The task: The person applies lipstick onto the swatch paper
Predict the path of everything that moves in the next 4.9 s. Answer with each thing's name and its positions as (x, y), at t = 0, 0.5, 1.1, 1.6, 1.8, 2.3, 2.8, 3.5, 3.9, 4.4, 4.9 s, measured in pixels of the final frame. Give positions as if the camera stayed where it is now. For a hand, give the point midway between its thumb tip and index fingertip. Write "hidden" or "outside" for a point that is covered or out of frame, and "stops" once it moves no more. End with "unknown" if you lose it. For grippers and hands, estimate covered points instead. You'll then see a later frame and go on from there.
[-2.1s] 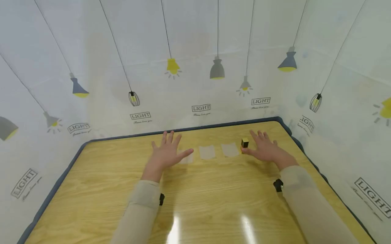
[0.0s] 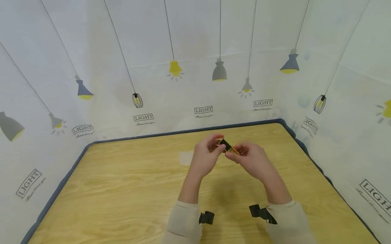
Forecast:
gold lipstick tube with red tip: (233, 152) (219, 161) (217, 164) (219, 164) (219, 164) (226, 154) (226, 150) (227, 144) (227, 144) (222, 145) (218, 144)
black and gold lipstick cap: (225, 144) (203, 161) (201, 163) (197, 164) (197, 164) (185, 159) (171, 156) (168, 159) (167, 150) stops
left hand: (224, 140) (209, 160) (207, 165) (204, 165) (204, 165) (194, 160) (179, 156) (171, 156) (168, 149) (162, 145) (189, 135)
right hand: (227, 151) (211, 161) (210, 165) (211, 163) (212, 164) (221, 153) (223, 148) (225, 145) (226, 146) (222, 147) (218, 147)

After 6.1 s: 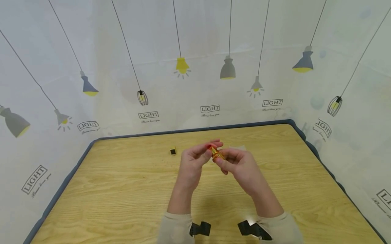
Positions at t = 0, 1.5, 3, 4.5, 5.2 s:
gold lipstick tube with red tip: (217, 154) (220, 151) (223, 159) (224, 151) (242, 139)
left hand: (215, 144) (213, 142) (220, 152) (222, 149) (223, 142)
right hand: (215, 156) (218, 152) (223, 157) (225, 150) (243, 135)

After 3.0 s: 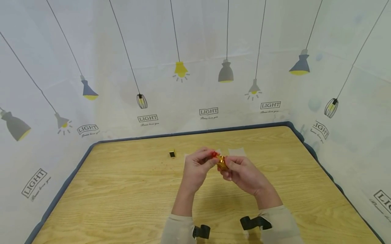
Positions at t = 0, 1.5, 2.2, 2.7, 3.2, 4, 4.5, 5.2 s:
gold lipstick tube with red tip: (221, 161) (222, 153) (240, 141) (242, 139) (238, 146) (236, 150) (234, 152) (239, 147)
left hand: (219, 154) (220, 151) (221, 144) (226, 148) (231, 152) stops
right hand: (221, 159) (224, 152) (241, 137) (242, 136) (237, 141) (236, 145) (233, 148) (239, 142)

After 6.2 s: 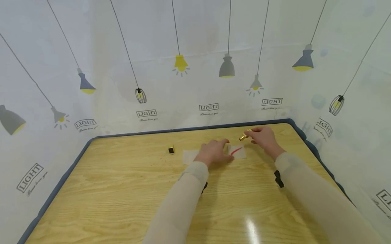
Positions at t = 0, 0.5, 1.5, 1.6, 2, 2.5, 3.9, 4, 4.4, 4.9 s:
gold lipstick tube with red tip: (246, 136) (230, 136) (213, 149) (213, 149) (213, 151) (215, 148) (212, 144) (213, 143) (216, 139) (216, 133)
left hand: (230, 148) (217, 148) (209, 151) (209, 152) (208, 152) (209, 152) (209, 152) (209, 152) (210, 148) (200, 147)
right hand: (245, 130) (228, 131) (211, 144) (210, 145) (210, 146) (213, 142) (212, 140) (213, 138) (217, 133) (216, 128)

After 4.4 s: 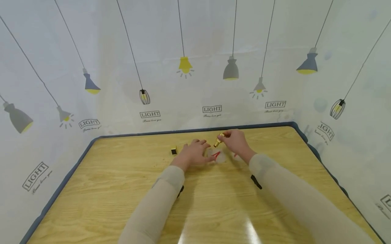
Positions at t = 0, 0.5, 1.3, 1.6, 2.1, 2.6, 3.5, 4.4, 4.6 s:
gold lipstick tube with red tip: (219, 140) (219, 135) (209, 142) (205, 146) (197, 151) (195, 151) (201, 149) (196, 149) (194, 151)
left hand: (213, 150) (203, 149) (203, 165) (201, 165) (201, 169) unknown
right hand: (220, 135) (219, 130) (211, 138) (208, 141) (199, 146) (195, 148) (202, 147) (197, 146) (194, 148)

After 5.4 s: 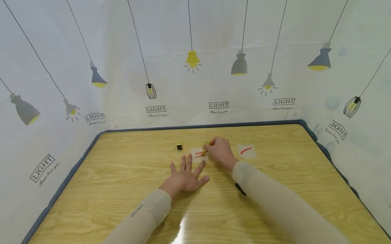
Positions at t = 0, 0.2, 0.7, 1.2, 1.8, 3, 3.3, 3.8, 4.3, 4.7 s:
gold lipstick tube with red tip: (206, 148) (210, 147) (210, 145) (213, 135) (226, 128) (224, 150) stops
right hand: (207, 146) (211, 145) (212, 141) (215, 131) (228, 126) (226, 147) stops

